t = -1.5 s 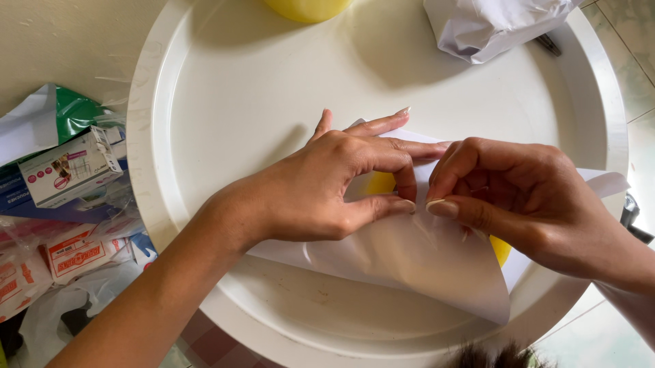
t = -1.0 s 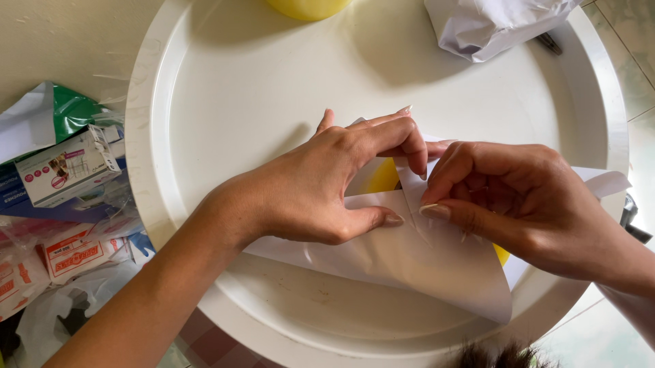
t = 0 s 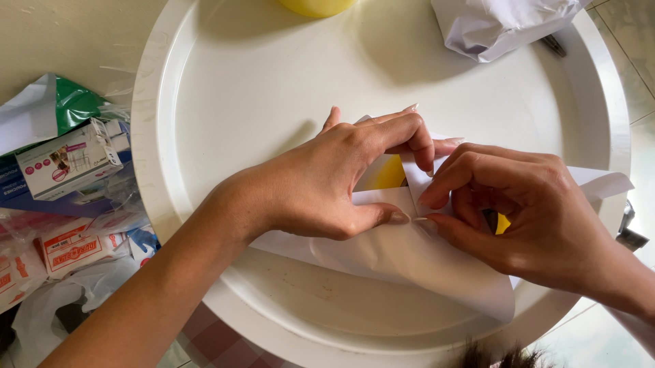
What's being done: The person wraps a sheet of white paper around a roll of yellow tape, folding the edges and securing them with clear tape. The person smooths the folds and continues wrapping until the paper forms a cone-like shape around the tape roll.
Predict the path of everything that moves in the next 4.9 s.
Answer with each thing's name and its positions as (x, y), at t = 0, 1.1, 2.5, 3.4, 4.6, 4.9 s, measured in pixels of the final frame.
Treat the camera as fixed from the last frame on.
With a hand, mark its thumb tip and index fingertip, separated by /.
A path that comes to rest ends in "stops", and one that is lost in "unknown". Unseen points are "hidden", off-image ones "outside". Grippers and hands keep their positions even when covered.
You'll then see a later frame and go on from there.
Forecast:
strip of clear tape: (419, 215) (419, 213) (423, 214) (444, 244) (486, 249) (459, 212)
right hand: (431, 219)/(433, 217) (427, 225)/(425, 200) (433, 208)/(423, 205) (464, 250)/(462, 249) (528, 242)/(513, 243) (483, 202)/(468, 192)

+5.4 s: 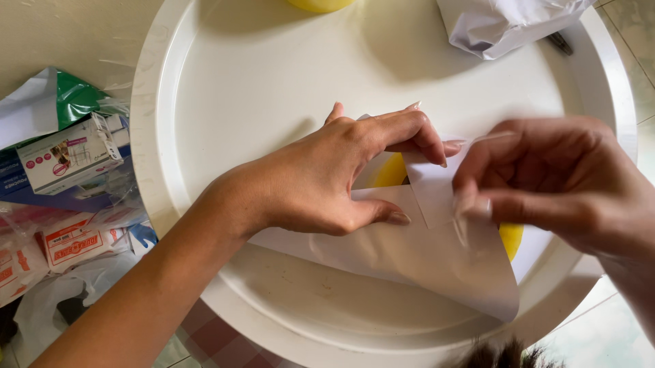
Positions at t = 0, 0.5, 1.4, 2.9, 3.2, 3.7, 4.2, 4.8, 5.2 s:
white paper sheet: (435, 227) (437, 226) (441, 229) (439, 236) stops
strip of clear tape: (462, 221) (454, 205) (444, 213) (426, 226) (426, 229) (420, 230) (420, 232) (415, 219) (416, 218)
left hand: (405, 222)/(432, 171) (400, 217)/(432, 170) (403, 223)/(457, 179) (403, 226)/(448, 170) (401, 222)/(450, 167) (399, 221)/(444, 168) (400, 227)/(445, 165) (410, 231)/(450, 145) (405, 229)/(452, 147)
right hand: (474, 206)/(467, 192) (465, 195)/(448, 109) (456, 209)/(457, 97) (435, 217)/(430, 131) (430, 220)/(425, 142) (433, 224)/(423, 141) (429, 229)/(425, 130) (420, 206)/(448, 131) (412, 195)/(453, 118)

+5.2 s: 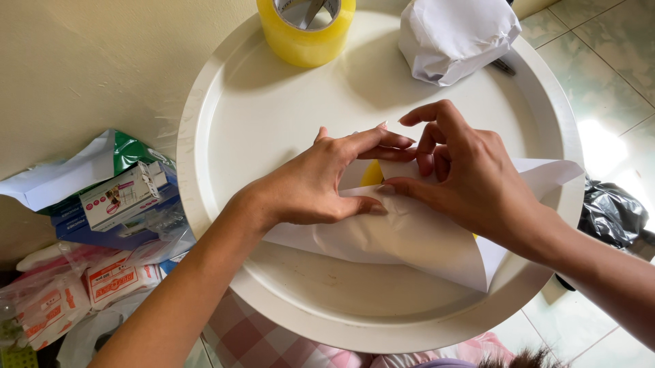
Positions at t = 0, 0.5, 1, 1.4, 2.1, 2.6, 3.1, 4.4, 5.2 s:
white paper sheet: (411, 216) (408, 213) (414, 215) (418, 218) (415, 222) (410, 237) (401, 254) (405, 232) (418, 208)
strip of clear tape: hidden hidden hidden hidden hidden hidden hidden (160, 66) (467, 140)
left hand: (383, 211)/(408, 146) (379, 211)/(409, 145) (431, 287)/(405, 198) (433, 294)/(412, 205) (476, 307)/(410, 217) (465, 304)/(401, 224) (470, 338)/(403, 229) (457, 295)/(403, 225) (503, 277)/(422, 208)
right hand: (388, 187)/(409, 127) (411, 236)/(401, 132) (442, 213)/(422, 196) (453, 231)/(425, 218) (489, 227)/(467, 209) (305, 109)/(281, 99) (155, 97)/(182, 95) (155, 43)/(155, 58) (456, 126)/(451, 128)

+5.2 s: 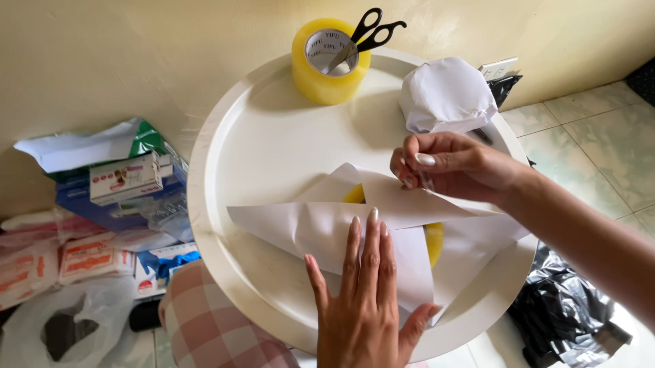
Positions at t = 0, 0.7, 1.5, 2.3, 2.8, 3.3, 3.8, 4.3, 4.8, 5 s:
white paper sheet: (381, 229) (369, 234) (370, 238) (372, 236) (362, 239) stops
strip of clear tape: (426, 180) (420, 206) (383, 237) (380, 239) stops
left hand: (440, 301)/(384, 228) (484, 295)/(408, 234) (517, 299)/(462, 236) (513, 303)/(459, 240) (517, 308)/(459, 241) (514, 307)/(459, 240) (508, 302)/(460, 240) stops
right hand: (420, 167)/(415, 168) (412, 199)/(424, 206) (397, 233)/(391, 232) (396, 235)/(391, 234) (390, 240)/(388, 238) (388, 242)/(388, 244) (402, 239)/(399, 241) (402, 236)/(390, 240) (394, 237)/(381, 238) (397, 232)/(356, 209)

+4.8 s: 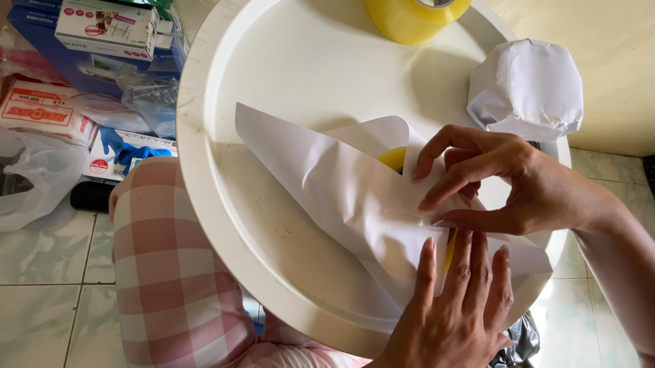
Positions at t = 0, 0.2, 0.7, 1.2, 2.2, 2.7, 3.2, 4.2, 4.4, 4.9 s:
white paper sheet: (395, 209) (396, 209) (397, 208) (398, 211) (411, 206) (420, 207) (434, 181) (401, 154) stops
yellow tape roll partly covered in paper: (406, 208) (406, 208) (406, 208) (406, 208) (406, 208) (416, 205) (424, 180) (391, 149) stops
strip of clear tape: (419, 219) (420, 219) (421, 218) (420, 219) (393, 144) stops
left hand: (511, 323)/(504, 251) (510, 327)/(505, 250) (517, 331)/(506, 252) (512, 338)/(506, 255) (418, 318)/(450, 284) (381, 298)/(333, 217) (438, 245)/(362, 155) (311, 222)/(315, 173) (314, 223)/(321, 177) (321, 235)/(336, 196)
right hand: (437, 219)/(423, 215) (441, 215)/(407, 169) (449, 219)/(424, 121) (406, 207)/(388, 99) (519, 240)/(488, 163) (500, 204)/(451, 162) (505, 230)/(473, 165) (434, 265)/(427, 229) (427, 264)/(426, 230) (423, 261)/(407, 233)

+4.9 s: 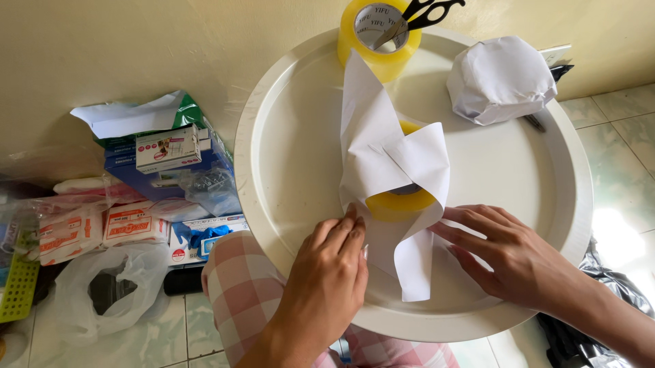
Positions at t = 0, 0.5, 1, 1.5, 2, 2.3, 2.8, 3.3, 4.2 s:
left hand: (364, 251)/(365, 219) (340, 226)/(331, 194) (342, 225)/(358, 202) (359, 254)/(370, 229) (370, 270)/(371, 237) (371, 271)/(372, 236) (357, 268)/(369, 249) (355, 252)/(368, 244) (371, 230)/(375, 229)
right hand: (453, 248)/(431, 230) (459, 239)/(450, 223) (460, 251)/(437, 229) (447, 255)/(430, 232) (449, 265)/(429, 237) (447, 266)/(423, 239) (434, 265)/(409, 245) (442, 241)/(419, 231) (438, 224)/(433, 223)

